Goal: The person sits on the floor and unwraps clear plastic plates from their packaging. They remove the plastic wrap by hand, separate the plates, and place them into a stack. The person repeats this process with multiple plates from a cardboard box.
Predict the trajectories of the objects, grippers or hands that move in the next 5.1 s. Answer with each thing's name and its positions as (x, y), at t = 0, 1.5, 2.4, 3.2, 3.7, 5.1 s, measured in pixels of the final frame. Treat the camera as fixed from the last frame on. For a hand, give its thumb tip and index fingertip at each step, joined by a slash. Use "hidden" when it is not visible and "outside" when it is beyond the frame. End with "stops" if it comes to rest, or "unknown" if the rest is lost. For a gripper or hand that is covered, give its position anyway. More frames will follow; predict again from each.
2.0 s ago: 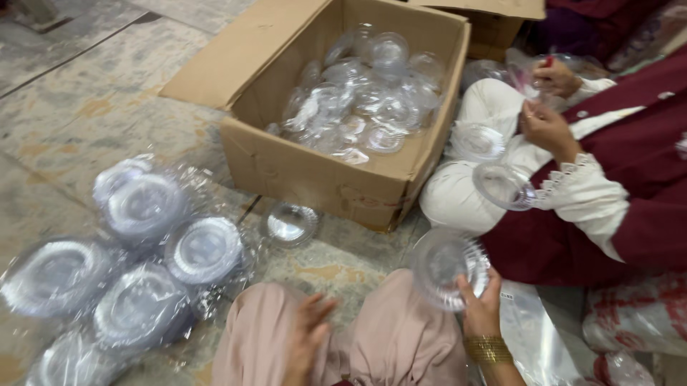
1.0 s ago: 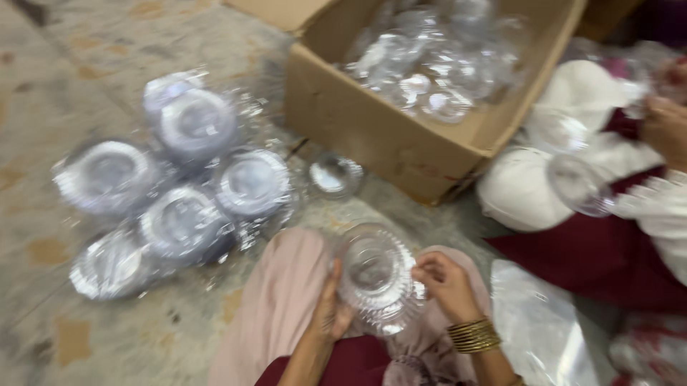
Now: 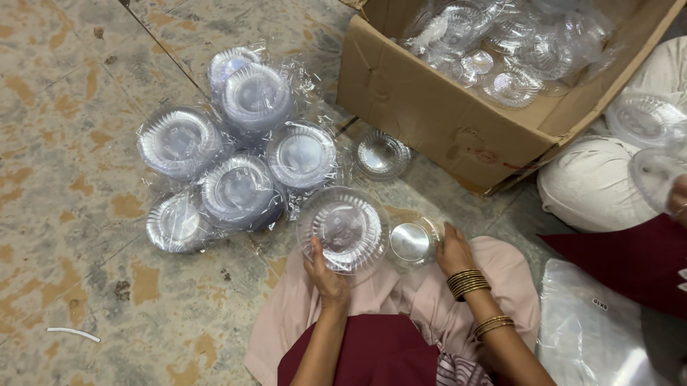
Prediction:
stack of clear plastic plates: (342, 228) (353, 231) (375, 240) (358, 226) (373, 232) (377, 233)
clear plastic plate: hidden (465, 201) hidden (410, 241) hidden hidden
left hand: (314, 239)/(315, 229) (318, 238)/(329, 224) (343, 233)/(349, 224) (326, 229)/(336, 219) (340, 227)/(348, 219) (341, 226)/(356, 221)
right hand: (435, 233)/(443, 212) (493, 230)/(492, 217) (411, 240)/(418, 224) (448, 234)/(455, 214) (410, 229)/(414, 212) (418, 232)/(419, 219)

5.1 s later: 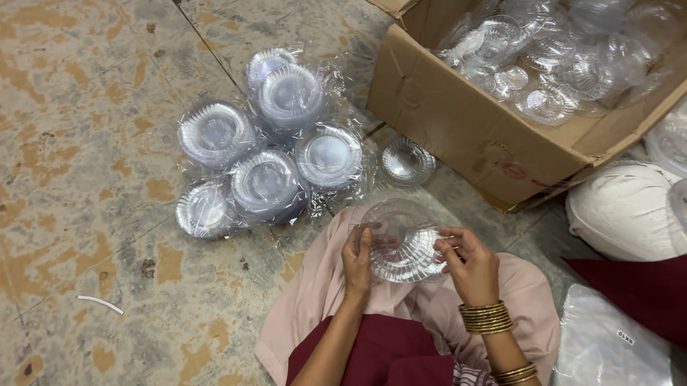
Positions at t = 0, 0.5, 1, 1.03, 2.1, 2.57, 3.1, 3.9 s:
stack of clear plastic plates: (400, 239) (372, 230) (400, 242) (400, 242) (372, 234) (359, 224) (375, 237) (417, 252)
clear plastic plate: hidden (469, 216) (432, 251) (432, 251) hidden hidden hidden hidden
clear plastic plate: hidden hidden hidden hidden (458, 228) (551, 211) (532, 266) hidden
left hand: (366, 229)/(380, 225) (337, 228)/(357, 222) (362, 230)/(381, 230) (363, 230)/(381, 230) (341, 229)/(366, 226) (322, 237)/(344, 225) (345, 229)/(368, 228) (377, 235)/(392, 240)
right hand: (442, 242)/(444, 229) (502, 237)/(502, 225) (458, 246)/(462, 228) (453, 246)/(456, 229) (493, 244)/(500, 236) (596, 254)/(607, 247) (576, 281)/(576, 272) (452, 266)/(444, 256)

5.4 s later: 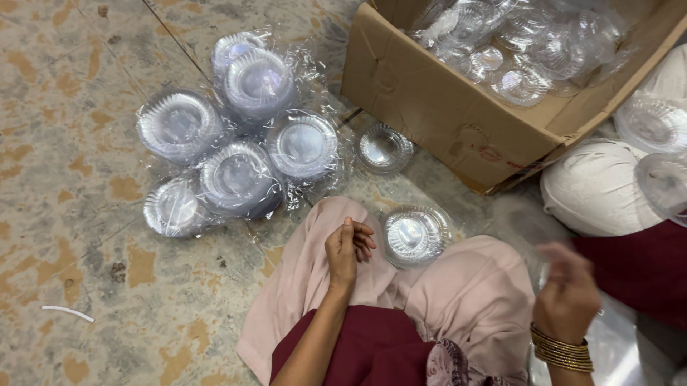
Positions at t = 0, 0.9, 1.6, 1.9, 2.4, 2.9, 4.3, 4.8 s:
bunch of clear fluted plates: hidden hidden (510, 134) (510, 134) (510, 134) (496, 145) (465, 114) (466, 115)
left hand: (345, 220)/(368, 234) (338, 216)/(356, 229) (455, 58)/(451, 56) (452, 55)/(451, 58) (424, 106)/(422, 96) (485, 160)/(493, 144) (427, 134)/(417, 126) (421, 134)/(418, 131)
right hand: (556, 257)/(545, 249) (432, 224)/(454, 199) (501, 260)/(509, 240) (486, 281)/(503, 261) stops

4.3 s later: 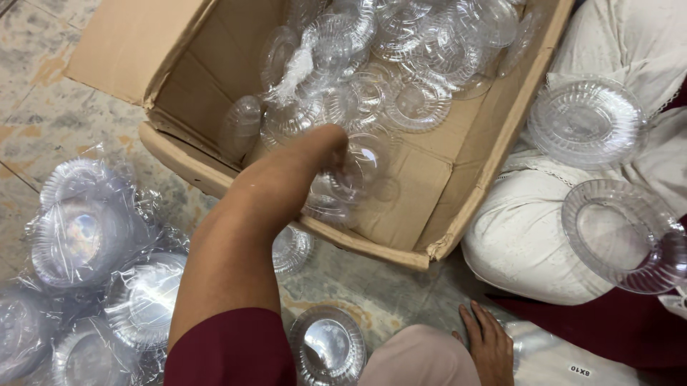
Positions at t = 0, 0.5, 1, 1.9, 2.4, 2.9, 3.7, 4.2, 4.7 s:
bunch of clear fluted plates: (346, 177) (347, 178) (374, 175) (399, 213) (387, 213) outside outside outside outside
left hand: (338, 181)/(329, 169) (332, 182)/(332, 175) (354, 153)/(373, 136) (422, 183)/(418, 197) (399, 199)/(409, 189) (276, 202)/(299, 175) outside/(389, 373) outside outside/(245, 351)
right hand: (453, 331)/(463, 306) (452, 334)/(463, 307) (453, 334)/(464, 308) (453, 336)/(463, 310) (455, 337)/(466, 309) (468, 296)/(479, 277) outside/(479, 374) outside outside/(520, 371)

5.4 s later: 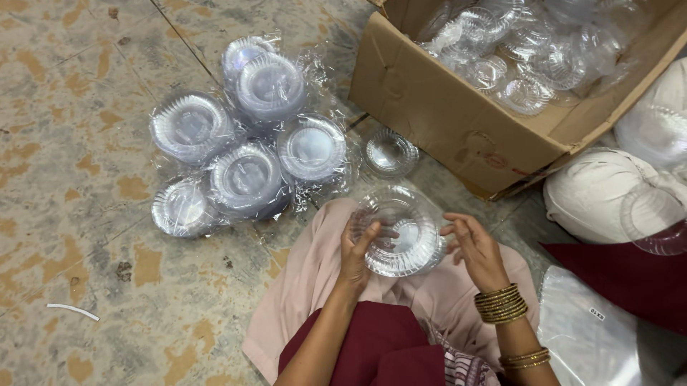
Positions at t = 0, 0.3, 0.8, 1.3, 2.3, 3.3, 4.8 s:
bunch of clear fluted plates: (395, 231) (404, 236) (413, 239) (415, 235) (414, 247) (409, 244) (409, 235)
left hand: (377, 226)/(376, 211) (392, 232)/(387, 210) (377, 222)/(397, 208) (377, 217)/(394, 209) (384, 219)/(397, 219) (378, 219)/(392, 219) (371, 216)/(390, 213)
right hand: (452, 230)/(447, 219) (429, 245)/(444, 218) (437, 244)/(452, 222) (443, 248)/(460, 223) (467, 239)/(465, 233) (508, 228)/(509, 227) (446, 239)/(450, 239)

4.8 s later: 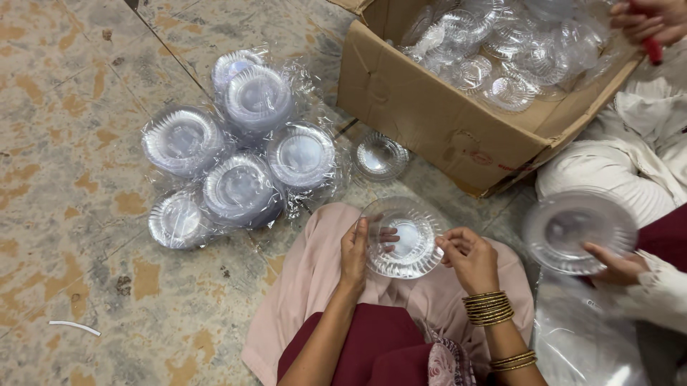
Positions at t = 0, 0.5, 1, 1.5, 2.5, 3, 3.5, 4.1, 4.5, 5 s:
bunch of clear fluted plates: (403, 237) (406, 229) (352, 218) (362, 210) (407, 203) (487, 92) (491, 105) hidden hidden hidden
thick stack of clear plates: (580, 231) (580, 231) (412, 239) (409, 243) (496, 298) (472, 299) (449, 294) (452, 309) (431, 291) (397, 282)
left hand: (362, 220)/(382, 216) (373, 224)/(383, 217) (336, 223)/(331, 212) (340, 223)/(337, 212) (374, 202)/(372, 189) (486, 93)/(456, 82) (414, 285)/(416, 257) (420, 273)/(425, 267) (390, 260)/(406, 254) (349, 265)/(374, 256)
right hand: (438, 239)/(442, 238) (451, 241)/(457, 218) (406, 265)/(417, 231) (404, 240)/(425, 214) (519, 296)/(515, 278) (492, 306)/(496, 283) (474, 302)/(486, 269) (474, 297)/(487, 272) (456, 265)/(469, 251) (535, 225)/(521, 231)

